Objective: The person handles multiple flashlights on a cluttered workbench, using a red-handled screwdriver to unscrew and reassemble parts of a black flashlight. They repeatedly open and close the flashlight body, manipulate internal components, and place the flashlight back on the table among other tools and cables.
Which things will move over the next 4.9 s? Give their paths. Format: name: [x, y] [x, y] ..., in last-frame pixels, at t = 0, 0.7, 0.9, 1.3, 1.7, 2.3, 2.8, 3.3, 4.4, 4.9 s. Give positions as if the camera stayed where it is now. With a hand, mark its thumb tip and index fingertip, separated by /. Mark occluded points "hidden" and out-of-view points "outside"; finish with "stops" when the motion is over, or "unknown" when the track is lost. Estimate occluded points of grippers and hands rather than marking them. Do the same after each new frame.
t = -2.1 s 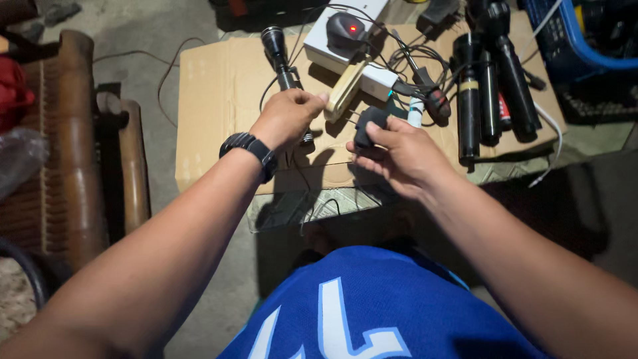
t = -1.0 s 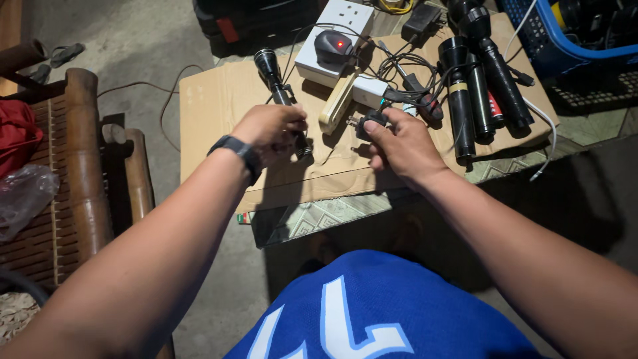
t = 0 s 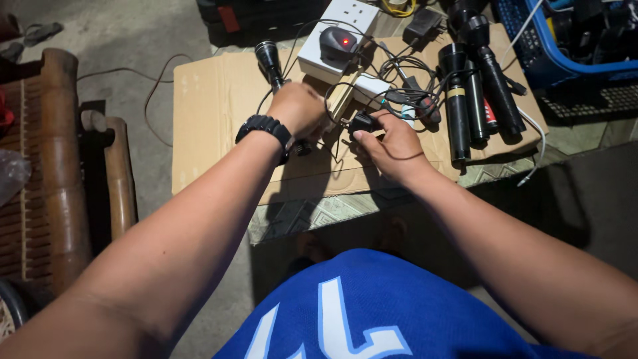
black plug adapter: [362, 125] [367, 120] [361, 122] [359, 120] [360, 121] [354, 119] [351, 120] [346, 119] stops
thin black charging cable: [339, 105] [344, 98] [341, 97] [336, 92] [336, 94] [375, 110] [376, 108] [354, 106] [426, 68] [453, 144]
left hand: [324, 99]/[321, 108] [331, 108]/[321, 112] [329, 136]/[324, 128] [329, 129]/[322, 112] [330, 106]/[323, 116] [332, 107]/[330, 119] [333, 105]/[327, 121] [291, 109]/[288, 113] [415, 9]/[406, 10] [502, 76]/[492, 75]
right hand: [357, 133]/[363, 127] [358, 132]/[365, 122] [352, 133]/[362, 120] [350, 133]/[356, 123] [352, 134]/[358, 126] [348, 134]/[354, 121] [346, 132]/[353, 120] [368, 145]/[377, 122] [482, 58]/[468, 60] [510, 83]/[490, 90]

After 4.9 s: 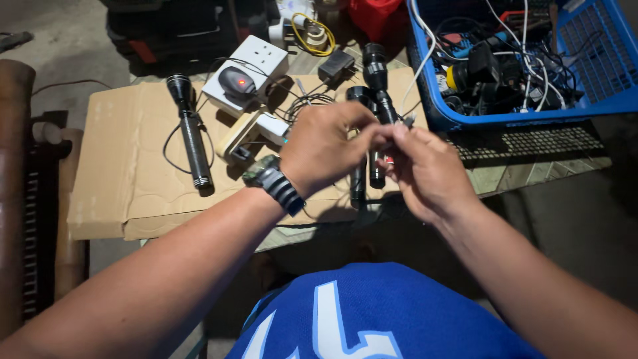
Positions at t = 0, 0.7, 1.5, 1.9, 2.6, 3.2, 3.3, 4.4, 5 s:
thin black charging cable: [344, 184] [360, 190] [316, 185] [334, 159] [341, 143] [350, 140] [352, 137] [342, 127] [328, 201]
large black flashlight: [381, 98] [376, 111] [324, 43] [310, 79] [311, 88] [328, 98] [332, 88] [337, 69] [378, 83]
left hand: [378, 126]/[373, 123] [395, 113]/[374, 121] outside/[351, 8] [311, 39]/[326, 65] [300, 52]/[342, 71] [328, 58]/[345, 82] [339, 60]/[349, 73] [351, 64]/[347, 66] [392, 102]/[361, 73]
right hand: [400, 130]/[384, 134] [410, 164]/[397, 170] [403, 158]/[386, 159] [410, 83]/[378, 84] [374, 68]/[365, 82] [366, 61]/[366, 84] [371, 61]/[373, 85] [372, 66]/[367, 80] [394, 93]/[373, 106]

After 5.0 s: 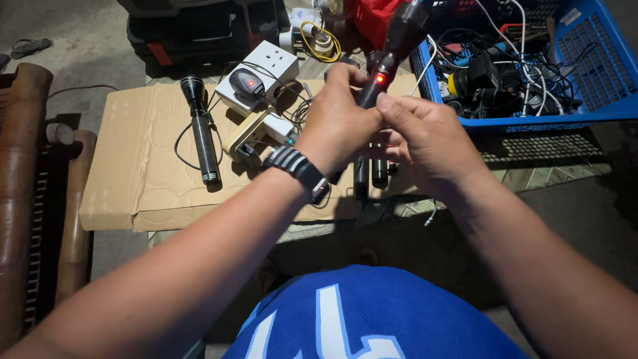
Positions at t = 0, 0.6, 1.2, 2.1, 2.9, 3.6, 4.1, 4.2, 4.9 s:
thin black charging cable: [324, 202] [318, 209] [400, 133] [385, 138] [384, 138] [383, 139] [381, 140] [381, 140] [324, 195]
large black flashlight: [373, 92] [401, 102] [435, 66] [393, 74] [411, 73] [398, 81] [395, 76] [395, 76] [387, 81]
left hand: [387, 109]/[358, 83] [396, 123]/[381, 96] [361, 116]/[354, 108] [393, 60]/[384, 65] [421, 93]/[408, 71] [397, 72]/[395, 73] [394, 62]/[389, 72] [394, 62]/[388, 72] [394, 76]/[384, 76]
right hand: [387, 101]/[369, 113] [391, 123]/[388, 106] [442, 96]/[430, 69] [391, 104]/[393, 75] [392, 116]/[402, 88] [397, 118]/[406, 83] [395, 114]/[398, 82] [395, 114]/[397, 83] [387, 118]/[387, 92]

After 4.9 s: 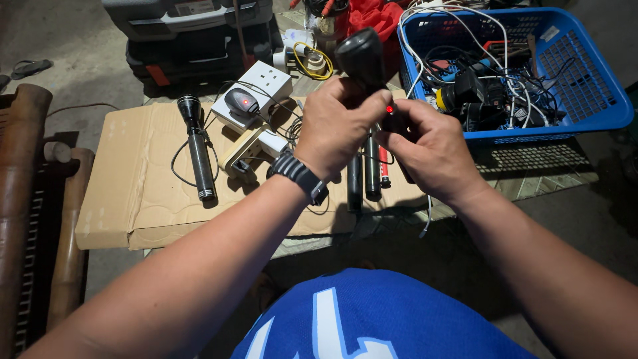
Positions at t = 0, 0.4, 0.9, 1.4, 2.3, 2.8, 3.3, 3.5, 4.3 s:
thin black charging cable: [324, 207] hidden hidden hidden [352, 161] [356, 158] [359, 157] [328, 197] [393, 149]
large black flashlight: [381, 100] [402, 103] [411, 110] [404, 106] [397, 110] [400, 107] [398, 105] [416, 97] [416, 108]
left hand: [387, 95]/[378, 95] [405, 125]/[392, 106] [413, 131]/[389, 110] [406, 130]/[388, 108] [368, 109]/[379, 93] [373, 99]/[380, 96] [371, 104]/[383, 92] [382, 105]/[396, 95] [405, 119]/[403, 112]
right hand: [382, 134]/[381, 109] [384, 149]/[388, 117] [392, 141]/[391, 122] [387, 148]/[389, 111] [393, 131]/[382, 117] [399, 124]/[385, 113] [400, 127]/[390, 123] [418, 127]/[411, 113] [429, 130]/[419, 104]

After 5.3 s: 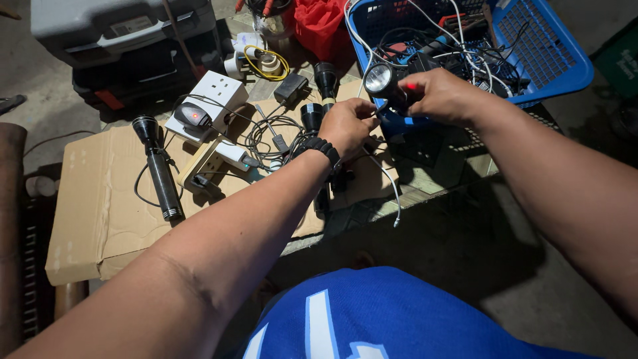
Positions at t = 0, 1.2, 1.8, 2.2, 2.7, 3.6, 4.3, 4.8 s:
thin black charging cable: [371, 145] [364, 137] [359, 135] [359, 135] [359, 135] [359, 135] [247, 197] [236, 188]
large black flashlight: [395, 92] [374, 103] [376, 110] [376, 110] [376, 110] [376, 110] [371, 102] [368, 101]
black headlamp with yellow rim: [424, 66] [424, 66] [416, 89] [410, 92] [416, 87] [483, 44] [516, 25] [438, 53]
left hand: [377, 120]/[373, 110] [354, 122]/[345, 109] [348, 166]/[349, 162] [333, 171]/[334, 169] [325, 174]/[326, 170] [391, 125]/[369, 120] [382, 105]/[367, 100] [358, 117]/[355, 107]
right hand: [408, 113]/[393, 92] [402, 115]/[387, 85] [430, 87]/[437, 65] [407, 112]/[410, 64] [416, 109]/[421, 65] [467, 71]/[496, 30] [500, 35]/[516, 25] [439, 78]/[433, 34]

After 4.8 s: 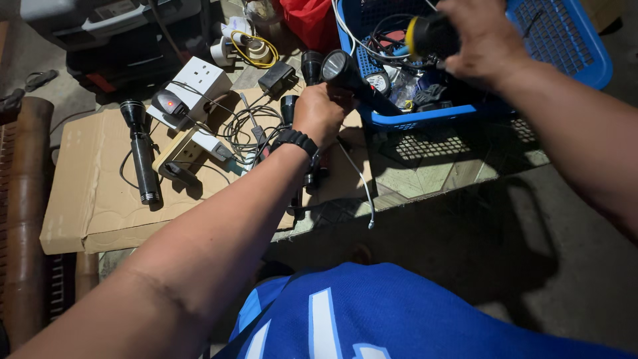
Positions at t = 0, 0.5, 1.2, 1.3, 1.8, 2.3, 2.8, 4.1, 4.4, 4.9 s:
thin black charging cable: [217, 174] [213, 176] [348, 137] [350, 127] stops
black headlamp with yellow rim: [435, 36] [420, 65] stops
black flashlight with silver rings: [142, 152] [142, 152] [142, 152] [142, 152] [142, 152] [142, 152] [154, 153] outside outside [78, 188]
left hand: [353, 104]/[352, 93] [351, 104]/[352, 91] [341, 122]/[334, 112] [343, 132]/[334, 123] [310, 180]/[304, 192] [257, 196]/[253, 212] [173, 147]/[164, 152] [80, 131]/[100, 142] [96, 145]/[120, 150] [137, 175]/[139, 179]
right hand: [449, 61]/[444, 11] [383, 113]/[376, 83] [391, 112]/[387, 85] [397, 102]/[396, 80] [407, 137]/[410, 136] [351, 186]/[359, 187] [343, 191]/[350, 191] [122, 227]/[122, 210] [116, 225]/[123, 217] [153, 221]/[164, 213]

